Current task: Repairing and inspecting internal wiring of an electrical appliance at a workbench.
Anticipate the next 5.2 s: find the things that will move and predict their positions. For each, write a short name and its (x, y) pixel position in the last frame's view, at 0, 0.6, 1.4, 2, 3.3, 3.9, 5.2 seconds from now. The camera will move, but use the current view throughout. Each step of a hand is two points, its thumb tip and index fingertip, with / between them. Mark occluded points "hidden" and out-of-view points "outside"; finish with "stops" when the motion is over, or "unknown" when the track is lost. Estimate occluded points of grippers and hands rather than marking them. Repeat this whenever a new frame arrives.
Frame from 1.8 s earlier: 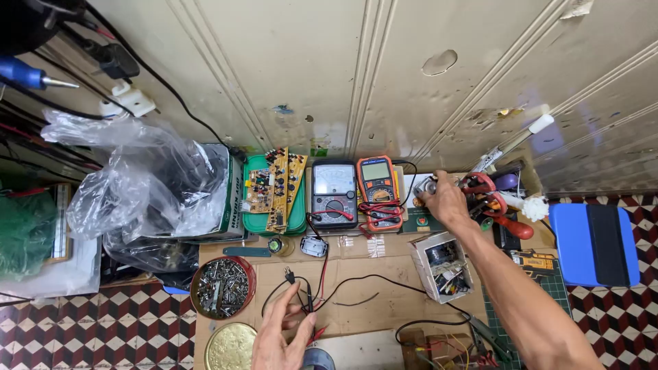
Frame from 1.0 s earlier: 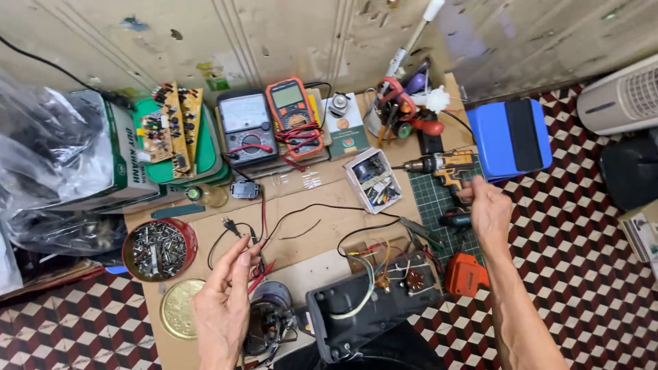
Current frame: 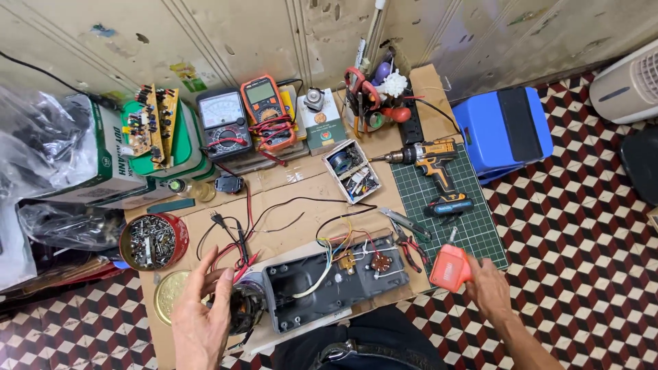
orange soldering gun: (450, 268) (429, 182) (395, 172) (401, 169) (374, 160) stops
blue solder wire spool: (343, 161) (343, 161) (353, 159) (342, 157) (296, 205) stops
left hand: (230, 274)/(212, 248) (239, 266)/(227, 243) (342, 174)/(345, 170) (330, 171)/(327, 163) (282, 215)/(272, 199) (249, 258)/(238, 241) (237, 264)/(227, 248)
right hand: (469, 283)/(468, 255) (404, 202)/(410, 207) (381, 193)/(388, 201) (383, 190)/(391, 203) (359, 183)/(365, 191) (359, 186)/(363, 190) (360, 184)/(367, 195)

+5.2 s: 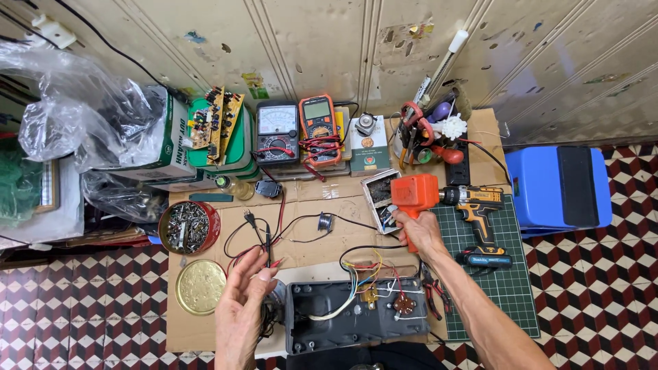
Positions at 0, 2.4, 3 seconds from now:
orange soldering gun: (414, 194) (495, 357) (485, 322)
left hand: (265, 271)/(258, 252) (307, 188)/(310, 197) (277, 211)/(281, 211)
right hand: (395, 213)/(399, 225) (535, 310)/(559, 295) (448, 319)/(465, 302)

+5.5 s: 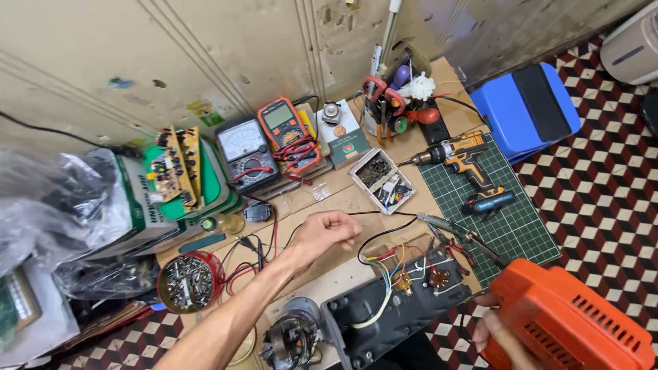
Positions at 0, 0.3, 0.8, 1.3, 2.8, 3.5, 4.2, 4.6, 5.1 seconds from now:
orange soldering gun: (565, 319) (485, 333) outside outside outside outside (409, 344) (400, 343) (394, 332)
black motor lead wire: hidden hidden hidden hidden (284, 365) outside outside stops
left hand: (355, 231)/(356, 232) (352, 342)/(357, 340) outside outside outside/(278, 363) outside outside stops
right hand: (488, 320)/(494, 292) (409, 347)/(406, 322) outside outside outside outside outside outside outside/(387, 359)

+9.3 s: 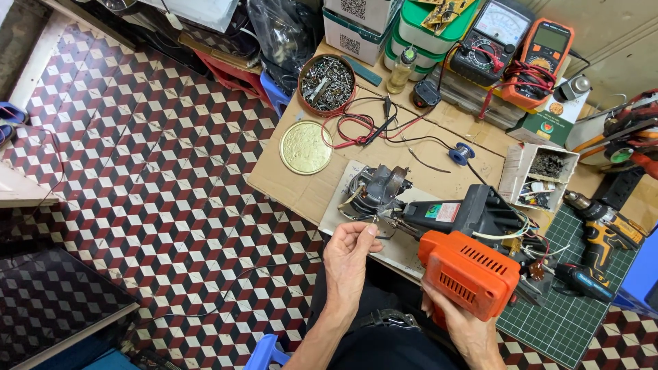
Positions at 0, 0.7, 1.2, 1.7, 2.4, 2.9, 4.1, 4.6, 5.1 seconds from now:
orange soldering gun: (469, 272) (468, 273) (468, 274) (472, 276) (478, 282) outside (639, 199) outside outside
black motor lead wire: (386, 236) (387, 238) (388, 238) (390, 237) (393, 237) (392, 241) (387, 255) stops
left hand: (372, 228)/(372, 229) (372, 228)/(373, 230) (372, 228)/(373, 228) (374, 227)/(375, 228) (376, 227)/(377, 227) (374, 236)/(371, 232) (362, 239)/(357, 236) (366, 237)/(362, 232) (368, 238)/(363, 234)
right hand: (429, 285)/(431, 283) (429, 286)/(430, 284) (428, 291)/(436, 278) (431, 288)/(432, 283) (438, 298)/(437, 287) (629, 240)/(632, 237) (596, 210)/(591, 215) (610, 286)/(611, 274) (623, 251)/(628, 243)

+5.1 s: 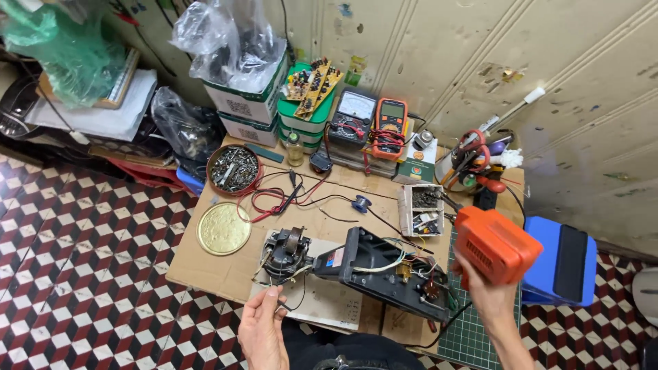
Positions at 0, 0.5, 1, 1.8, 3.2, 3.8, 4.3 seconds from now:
orange soldering gun: (496, 246) (481, 218) (483, 219) (513, 236) (379, 296) stops
left hand: (273, 292)/(270, 290) (270, 293)/(265, 291) (271, 292)/(267, 291) (273, 289)/(271, 287) (284, 284)/(284, 283) stops
right hand: (458, 253)/(462, 246) (457, 231)/(461, 235) (460, 232)/(464, 236) (477, 242)/(479, 237) (354, 320)/(356, 316) (354, 320)/(358, 308) (351, 319)/(354, 313)

